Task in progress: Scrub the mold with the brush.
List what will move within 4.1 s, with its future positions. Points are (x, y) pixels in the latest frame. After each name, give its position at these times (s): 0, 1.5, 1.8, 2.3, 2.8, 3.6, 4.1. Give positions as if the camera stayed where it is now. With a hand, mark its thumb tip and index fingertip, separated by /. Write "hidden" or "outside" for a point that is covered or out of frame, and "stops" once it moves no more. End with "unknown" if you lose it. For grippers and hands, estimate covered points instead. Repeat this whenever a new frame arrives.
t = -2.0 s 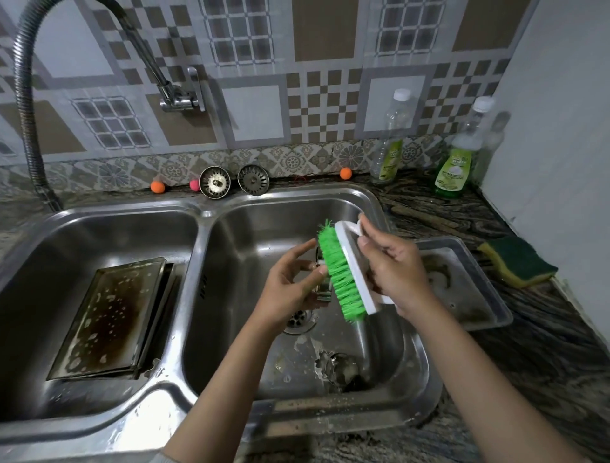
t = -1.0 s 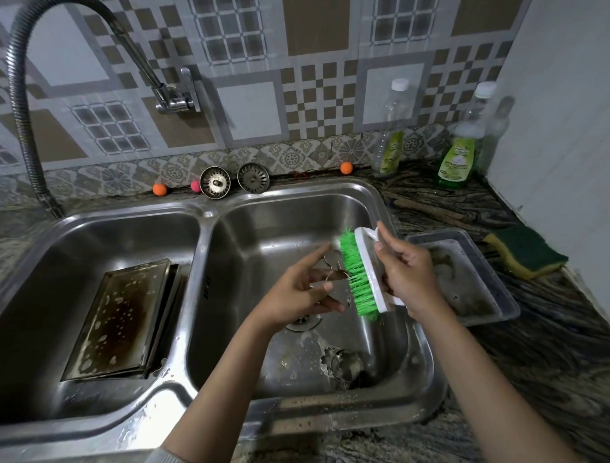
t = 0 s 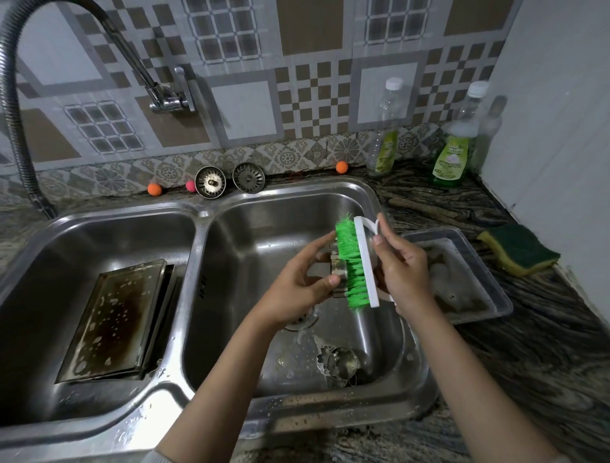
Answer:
green and white scrub brush: (358, 263) (348, 248) (340, 268) (337, 267) (343, 261) (295, 295) (258, 300)
metal cookie cutter mold: (336, 270) (312, 241) (307, 244) (311, 250) (301, 249) (203, 291) (164, 337)
left hand: (334, 277)/(332, 237) (320, 257)/(307, 216) (316, 259)/(304, 222) (316, 263)/(307, 227) (312, 248)/(291, 228) (213, 298)/(194, 268) (167, 354)/(175, 326)
right hand: (373, 236)/(380, 212) (357, 219)/(356, 194) (347, 238)/(345, 214) (349, 238)/(350, 217) (364, 240)/(370, 223) (312, 273)/(323, 253) (267, 278)/(276, 256)

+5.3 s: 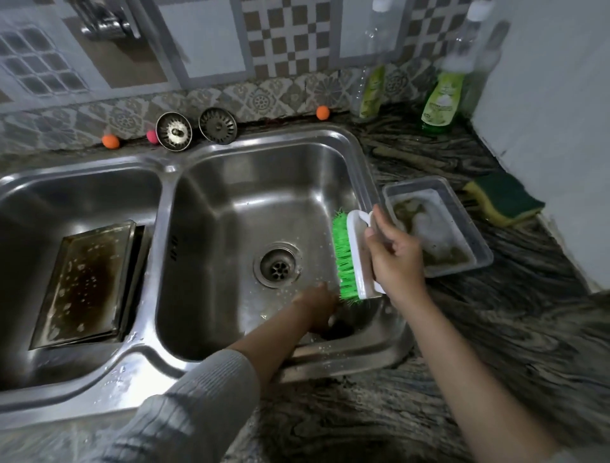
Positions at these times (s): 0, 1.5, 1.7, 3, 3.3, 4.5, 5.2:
green and white scrub brush: (355, 256) (440, 203) (411, 203) (322, 229) (319, 243) (304, 224) (277, 209)
round metal cookie cutter mold: (329, 315) (306, 252) (312, 252) (275, 262) (268, 257) (253, 230) (243, 217)
left hand: (330, 322)/(334, 295) (336, 264)/(320, 229) (328, 240)/(327, 216) (311, 271)/(299, 214) (299, 265)/(282, 212) (271, 215)/(278, 200) (259, 193)/(271, 198)
right hand: (368, 230)/(375, 206) (454, 167)/(459, 138) (434, 169)/(440, 133) (328, 188)/(326, 162) (324, 205)/(323, 180) (310, 186)/(307, 149) (284, 175)/(285, 148)

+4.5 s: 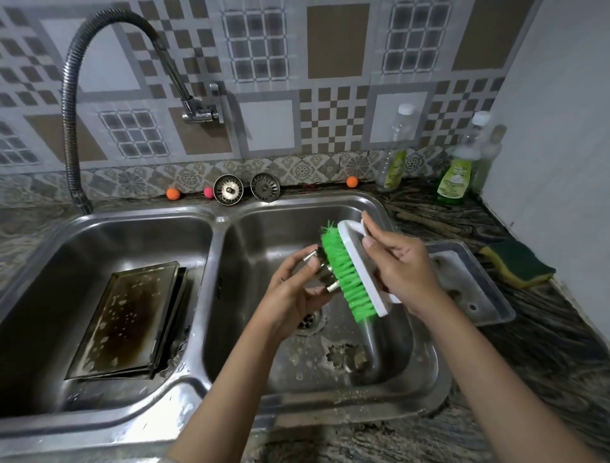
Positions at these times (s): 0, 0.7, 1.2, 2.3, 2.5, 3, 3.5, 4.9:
green and white scrub brush: (355, 270) (326, 258) (329, 253) (362, 270) (359, 274) (359, 286) (349, 279) (338, 297)
round metal cookie cutter mold: (322, 270) (306, 262) (305, 258) (309, 250) (318, 268) (328, 261) (325, 265) (216, 274)
left hand: (327, 261)/(327, 250) (310, 243)/(319, 248) (299, 237)/(303, 244) (321, 261)/(308, 231) (329, 286)/(322, 247) (351, 280)/(330, 245) (328, 255)/(334, 247) (212, 258)/(214, 260)
right hand: (361, 240)/(360, 212) (334, 230)/(335, 209) (340, 231)/(345, 207) (373, 246)/(380, 224) (370, 250)/(375, 227) (370, 260)/(373, 239) (365, 255)/(366, 231) (346, 273)/(348, 249)

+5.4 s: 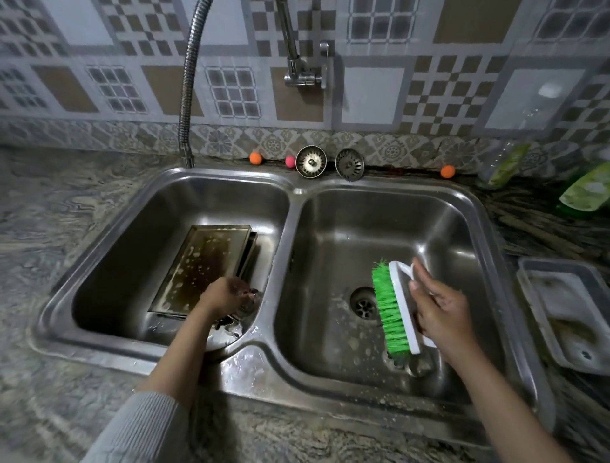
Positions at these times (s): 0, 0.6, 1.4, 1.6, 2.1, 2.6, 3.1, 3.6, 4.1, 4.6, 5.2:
green and white scrub brush: (396, 307) (476, 307) (570, 319) outside (563, 308) (539, 275) (493, 264) (476, 271) (475, 295) (471, 291) (457, 290)
small metal cookie cutter mold: (417, 364) (418, 359) (425, 324) (423, 305) (427, 295) (463, 288) (448, 266) (438, 273) (418, 274) (434, 276) (413, 257)
left hand: (252, 298)/(246, 291) (420, 357)/(416, 322) (437, 340)/(432, 310) (444, 314)/(435, 287) (447, 299)/(451, 288) (473, 283)/(472, 270) (455, 257)/(453, 247) (442, 260)/(445, 251) (435, 263)/(426, 257) (440, 280)/(448, 255) (423, 255)/(427, 238)
right hand: (407, 284)/(412, 259) (499, 285)/(508, 260) (605, 298)/outside outside (567, 277)/(565, 252) (566, 245)/(582, 213) (512, 236)/(522, 203) (496, 242)/(508, 211) (490, 267)/(503, 237) (483, 265)/(494, 239) (474, 264)/(484, 236)

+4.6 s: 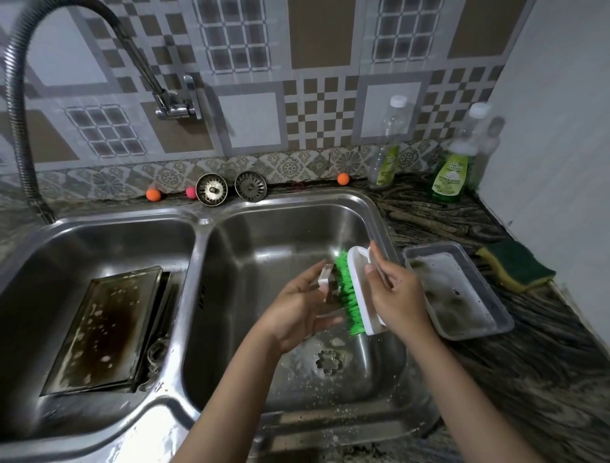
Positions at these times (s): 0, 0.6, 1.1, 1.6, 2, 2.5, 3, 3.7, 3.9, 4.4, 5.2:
green and white scrub brush: (360, 291) (342, 295) (337, 288) (332, 267) (335, 279) (329, 273) (331, 284) (418, 277) (373, 282) (249, 320) (442, 273)
small metal cookie cutter mold: (329, 284) (307, 270) (309, 279) (310, 278) (295, 272) (304, 280) (292, 274) (268, 285) (226, 288) (144, 351) hidden
left hand: (331, 288)/(337, 261) (312, 268)/(315, 250) (314, 274)/(317, 260) (323, 276)/(317, 256) (295, 268)/(297, 253) (305, 270)/(301, 265) (283, 261)/(289, 265) (283, 289)/(279, 272) (238, 290)/(232, 271) (149, 352)/(148, 336) (340, 366)/(336, 331)
right hand: (364, 265)/(370, 239) (352, 268)/(354, 240) (346, 261)/(350, 232) (339, 239)/(341, 210) (341, 252)/(344, 226) (335, 245)/(339, 216) (339, 264)/(348, 231) (423, 250)/(424, 222) (378, 252)/(377, 226) (247, 293)/(246, 269) (451, 245)/(456, 219)

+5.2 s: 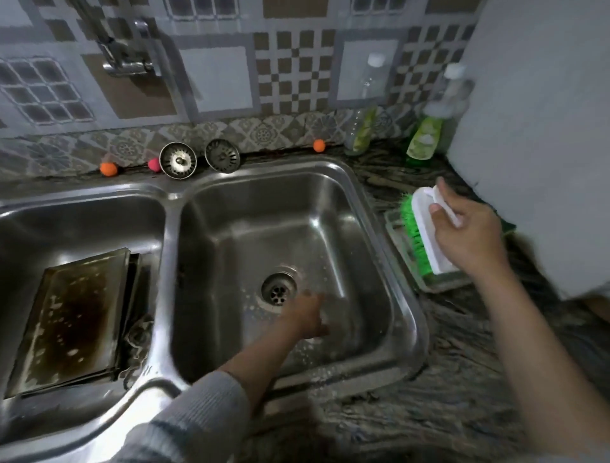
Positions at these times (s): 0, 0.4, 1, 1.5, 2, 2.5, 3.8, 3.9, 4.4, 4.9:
green and white scrub brush: (425, 232) (426, 252) (404, 229) (370, 263) (346, 269) (332, 271) (325, 245) (316, 257) (328, 274) (341, 260)
flower-shaped metal cookie cutter mold: (315, 327) (321, 301) (335, 247) (317, 248) (293, 251) (281, 242) (298, 242) (285, 239) (284, 250) (292, 251)
left hand: (328, 329)/(321, 298) (323, 319)/(322, 312) (343, 244)/(338, 232) (320, 246)/(320, 231) (295, 250)/(294, 235) (282, 242)/(278, 225) (297, 235)/(305, 216) (283, 227)/(291, 209) (281, 233)/(290, 226) (292, 225)/(307, 228)
right hand: (434, 204)/(437, 179) (426, 229)/(421, 207) (414, 201)/(417, 171) (372, 231)/(373, 196) (353, 236)/(357, 201) (343, 238)/(347, 205) (336, 216)/(343, 180) (327, 230)/(333, 195) (326, 247)/(321, 216) (334, 237)/(319, 207)

